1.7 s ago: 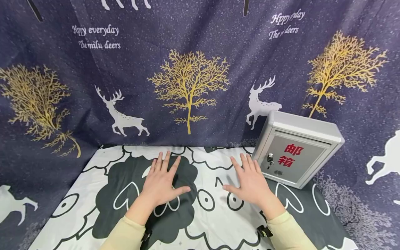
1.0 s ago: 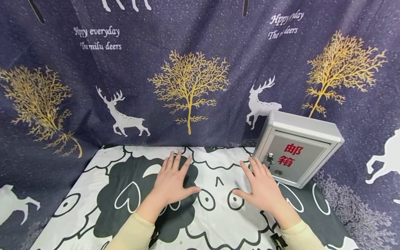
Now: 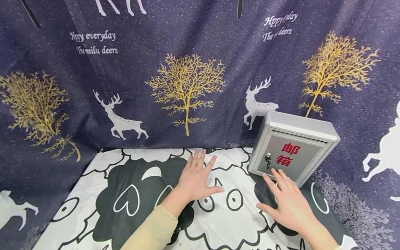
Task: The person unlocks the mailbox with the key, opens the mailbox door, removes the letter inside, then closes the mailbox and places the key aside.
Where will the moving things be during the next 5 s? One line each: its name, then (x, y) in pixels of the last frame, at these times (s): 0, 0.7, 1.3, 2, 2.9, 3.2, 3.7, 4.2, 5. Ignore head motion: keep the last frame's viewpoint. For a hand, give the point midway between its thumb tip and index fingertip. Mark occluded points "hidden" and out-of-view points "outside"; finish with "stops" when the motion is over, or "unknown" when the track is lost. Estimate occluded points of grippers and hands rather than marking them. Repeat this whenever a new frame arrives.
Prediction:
silver metal mailbox: (292, 149) (292, 149) (292, 149) (292, 149) (293, 149) (293, 149) (285, 148) (266, 146) (230, 143)
left hand: (219, 172) (233, 171) (244, 158) (253, 152) (258, 148) (258, 147) (250, 148) (232, 148) (199, 149)
right hand: (260, 190) (287, 187) (317, 175) (315, 165) (309, 167) (308, 167) (302, 167) (283, 162) (249, 156)

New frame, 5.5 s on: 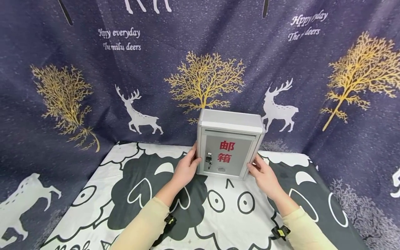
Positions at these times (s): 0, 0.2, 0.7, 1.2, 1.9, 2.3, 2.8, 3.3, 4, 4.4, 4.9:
silver metal mailbox: (229, 144) (224, 144) (221, 144) stops
right hand: (249, 156) (245, 156) (243, 156) (242, 158) (242, 158) (240, 164) (213, 163) (203, 160) stops

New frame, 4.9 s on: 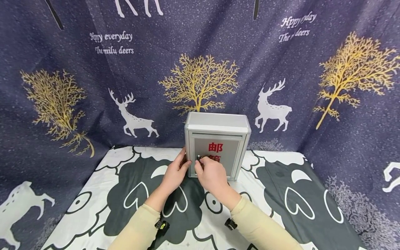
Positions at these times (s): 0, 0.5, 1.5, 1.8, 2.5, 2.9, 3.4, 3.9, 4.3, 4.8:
black-headed keys: (199, 160) (199, 162) (199, 163) (200, 166) (210, 187) (220, 196) (234, 202) (249, 206) (258, 206) hidden
right hand: (197, 164) (197, 165) (197, 168) (198, 171) (209, 189) (220, 197) (235, 202) (250, 203) (256, 201) (262, 200)

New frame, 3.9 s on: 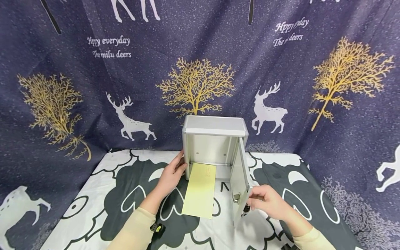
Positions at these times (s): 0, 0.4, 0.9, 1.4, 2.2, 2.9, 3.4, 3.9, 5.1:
black-headed keys: (247, 207) (255, 207) hidden hidden hidden hidden hidden hidden hidden
left hand: (184, 157) (184, 157) (183, 161) (191, 180) (195, 186) (198, 188) (199, 190) (199, 189) (192, 179)
right hand: (248, 204) (253, 202) (259, 202) stops

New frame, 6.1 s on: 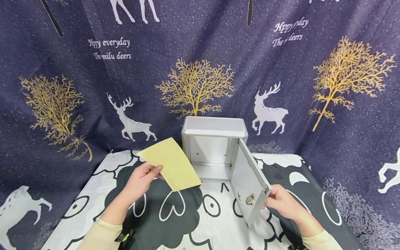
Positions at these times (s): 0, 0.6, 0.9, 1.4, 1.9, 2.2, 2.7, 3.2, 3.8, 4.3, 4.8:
yellow envelope: (170, 164) (151, 160) (146, 161) (141, 164) (138, 169) (138, 174) (138, 177) stops
left hand: (162, 167) (143, 163) (137, 163) (131, 165) (128, 170) (127, 173) (122, 172) (120, 171) (137, 160) (160, 155) (177, 155)

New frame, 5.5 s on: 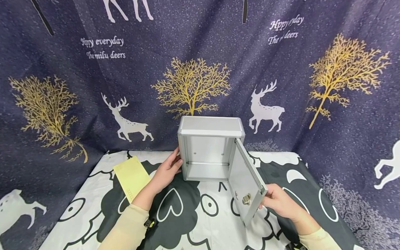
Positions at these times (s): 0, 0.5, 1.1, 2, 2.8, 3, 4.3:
black-headed keys: hidden (253, 208) (236, 206) (204, 191) (193, 176) (193, 173) (192, 169)
right hand: (258, 203) (251, 204) (234, 205) (202, 191) (191, 173) (191, 170) (190, 166)

